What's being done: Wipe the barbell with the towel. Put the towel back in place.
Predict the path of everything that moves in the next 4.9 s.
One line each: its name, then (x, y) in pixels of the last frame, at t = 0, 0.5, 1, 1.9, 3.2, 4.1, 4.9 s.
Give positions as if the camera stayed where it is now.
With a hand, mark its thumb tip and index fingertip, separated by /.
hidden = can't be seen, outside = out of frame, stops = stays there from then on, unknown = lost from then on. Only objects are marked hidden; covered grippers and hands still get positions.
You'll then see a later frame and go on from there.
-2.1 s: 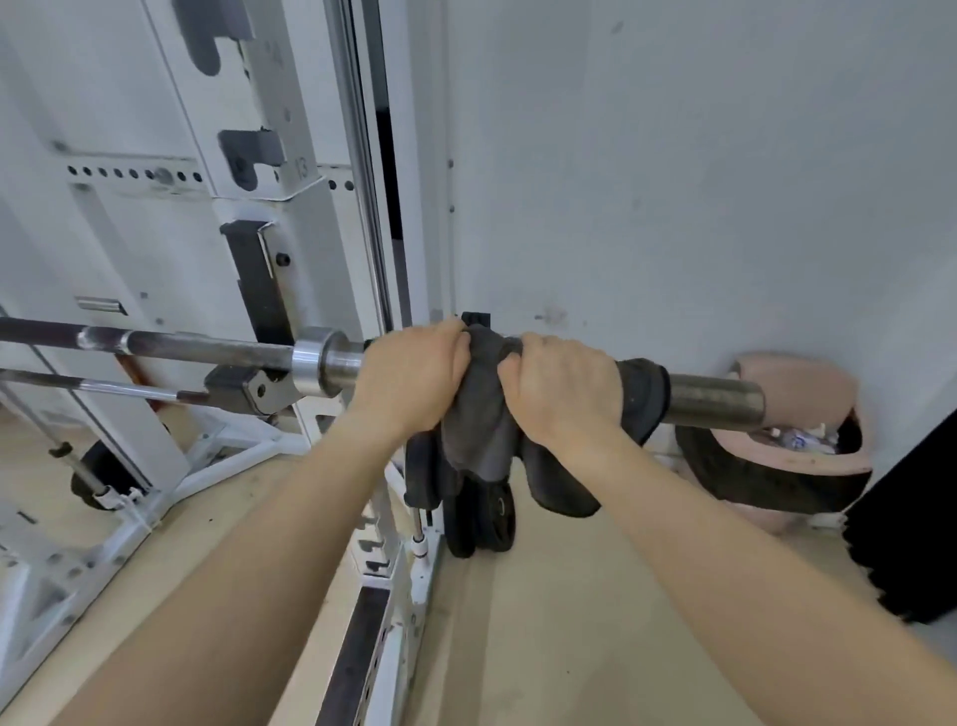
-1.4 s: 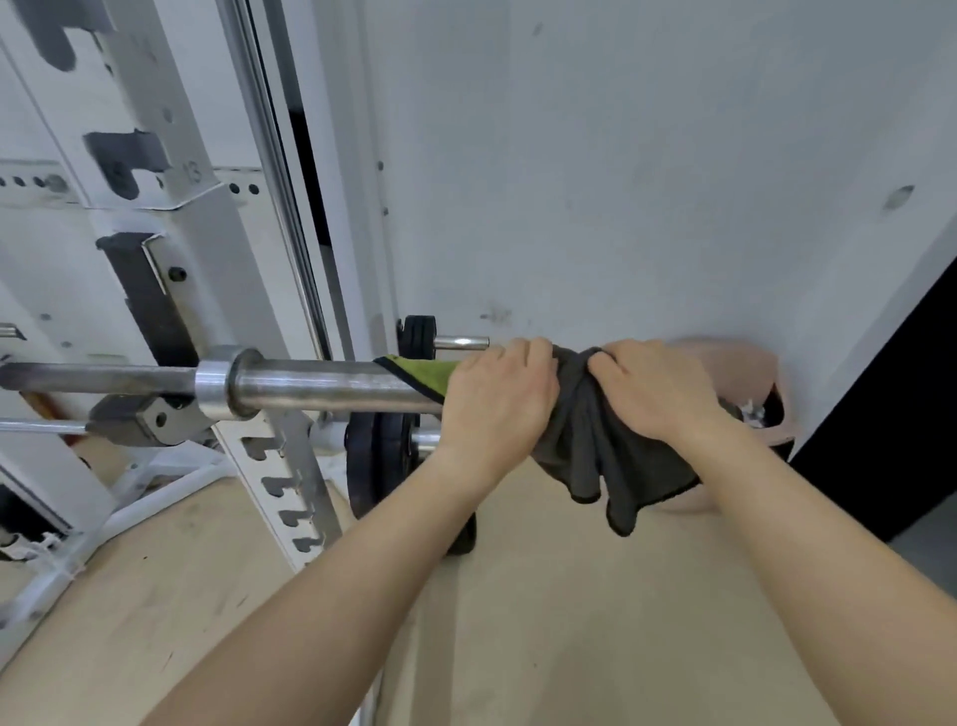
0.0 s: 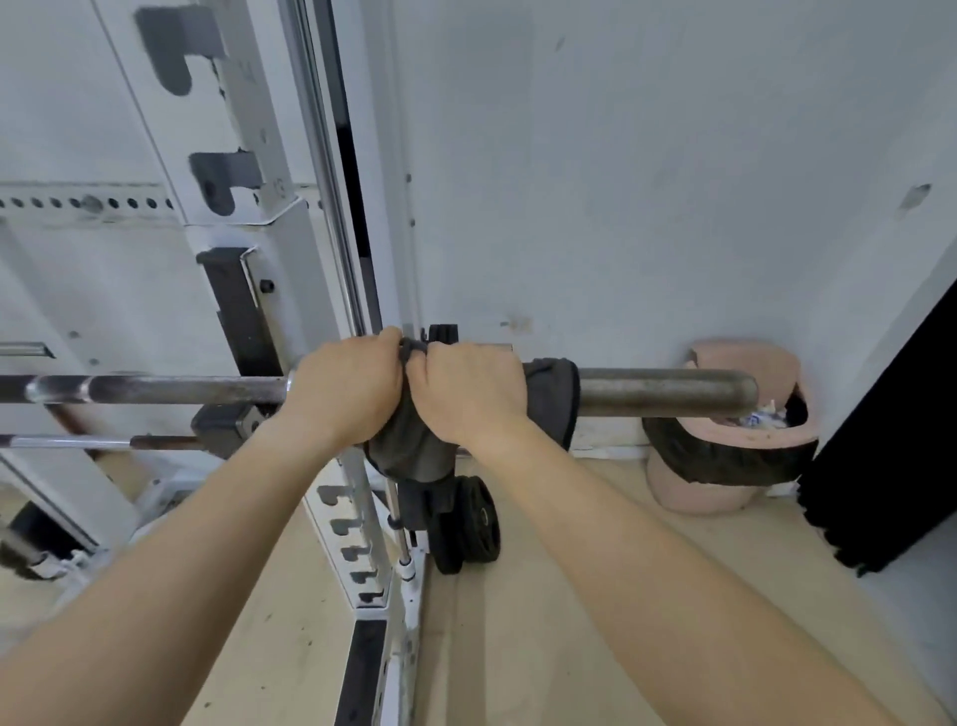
green and gray towel: (422, 425) (596, 421) (431, 608) hidden hidden outside outside
left hand: (397, 345)/(385, 356) (558, 383)/(553, 384) (408, 490)/(421, 477) unknown
right hand: (416, 347)/(438, 382) (619, 361)/(613, 385) (508, 505)/(473, 523) unknown

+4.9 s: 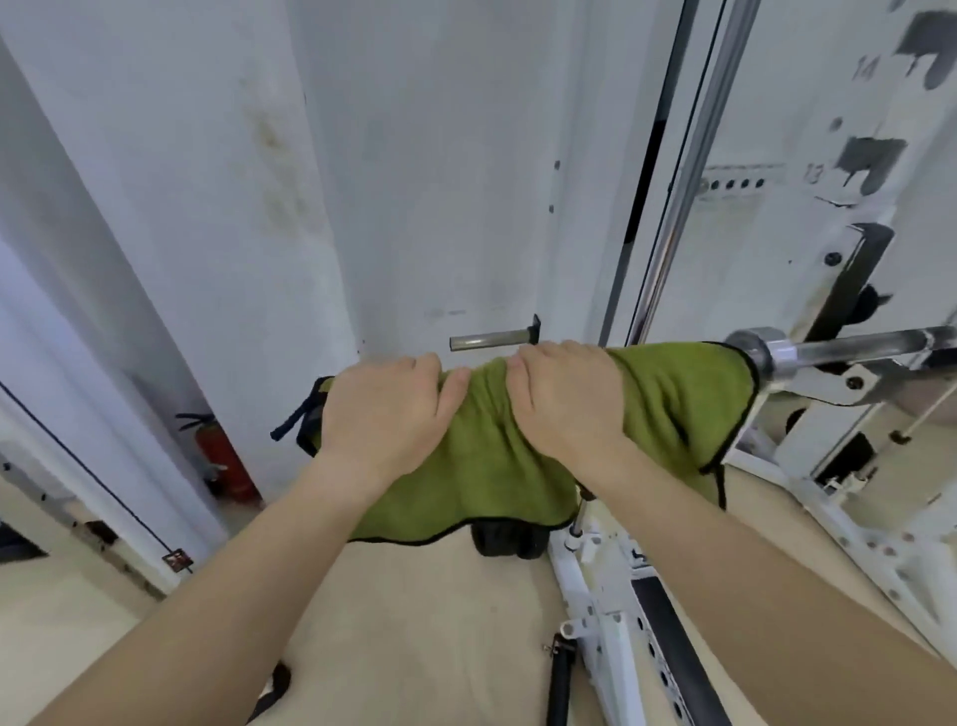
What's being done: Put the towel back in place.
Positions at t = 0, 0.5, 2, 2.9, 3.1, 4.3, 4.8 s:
green and gray towel: (501, 442) (542, 433) (515, 423) (519, 435) (622, 413) (584, 410) (533, 417)
left hand: (458, 367)/(415, 403) (480, 359)/(458, 403) (459, 344)/(439, 370) (495, 333)/(472, 358) (590, 342)/(572, 384) (550, 382)/(521, 373) (510, 336)/(491, 370)
right hand: (525, 354)/(535, 387) (610, 353)/(626, 364) (570, 370)/(585, 369) (562, 377)/(571, 367) (659, 338)/(678, 365) (595, 324)/(618, 354) (560, 374)/(567, 371)

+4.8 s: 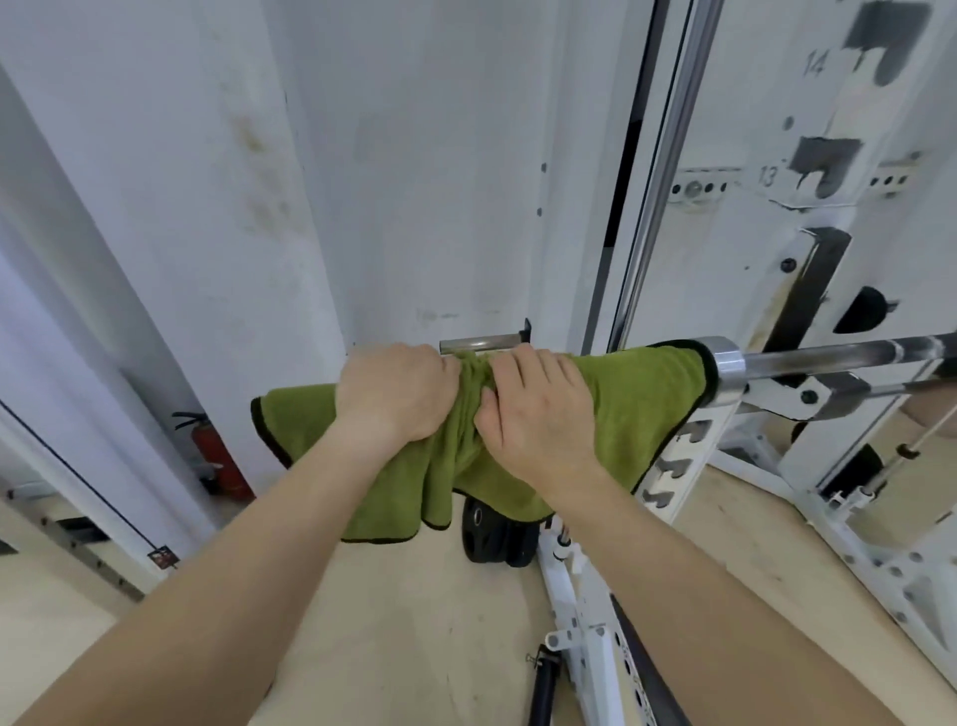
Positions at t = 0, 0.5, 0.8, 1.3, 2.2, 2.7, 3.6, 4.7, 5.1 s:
green and gray towel: (467, 427) (501, 433) (413, 437) (540, 412) (560, 421) (447, 432) (466, 427) outside outside
left hand: (444, 343)/(428, 377) (435, 388)/(414, 387) (375, 344)/(365, 378) (495, 376)/(473, 395) (516, 377)/(500, 398) (424, 343)/(406, 376) (425, 423)/(425, 388) (560, 519)/(569, 550) outside
right hand: (492, 382)/(505, 379) (517, 327)/(537, 366) (434, 389)/(446, 386) (519, 327)/(540, 362) (538, 328)/(559, 362) (486, 397)/(494, 370) (500, 394)/(484, 372) (522, 564)/(500, 520) outside

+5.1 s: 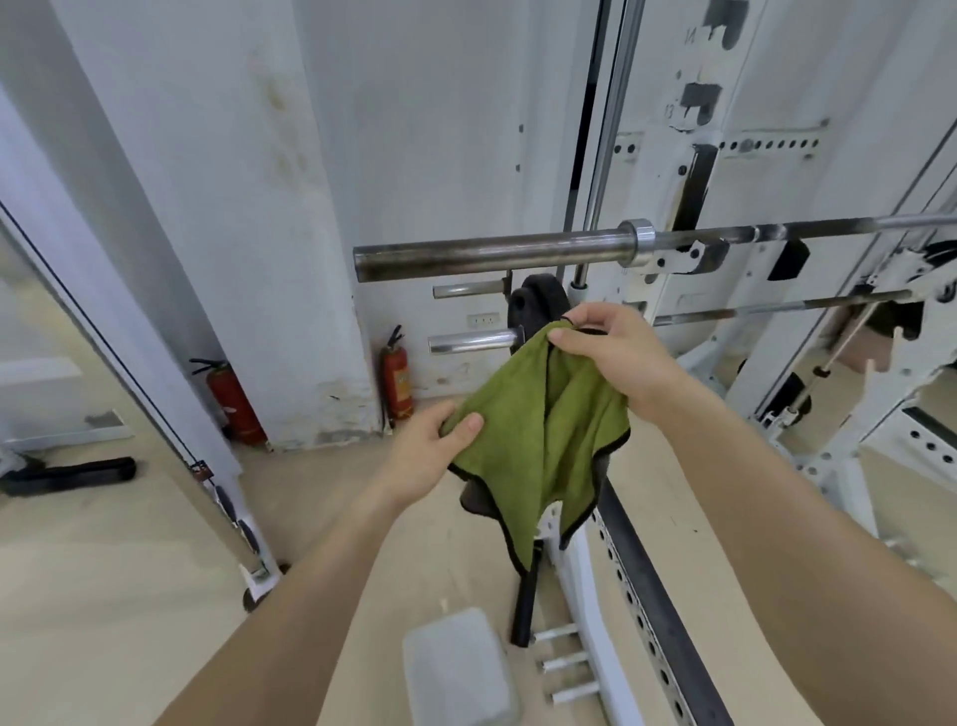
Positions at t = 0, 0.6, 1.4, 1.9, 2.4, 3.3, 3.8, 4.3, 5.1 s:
green and gray towel: (543, 427) (548, 581) (674, 706) (680, 694) (613, 724) (570, 636) (613, 612) (643, 654) (530, 610)
left hand: (484, 411)/(484, 428) (489, 430)/(484, 426) (663, 593)/(675, 574) (672, 611)/(668, 587) (609, 562)/(628, 571) (470, 559)/(468, 555) (526, 534)/(521, 537) (626, 617)/(644, 558) (502, 572)/(493, 569)
right hand: (548, 332)/(554, 339) (641, 495)/(623, 457) (664, 568)/(667, 550) (673, 578)/(651, 554) (663, 690)/(677, 703) (701, 552)/(704, 522) (659, 520)/(669, 531) (628, 593)/(622, 549) (564, 536)/(564, 544)

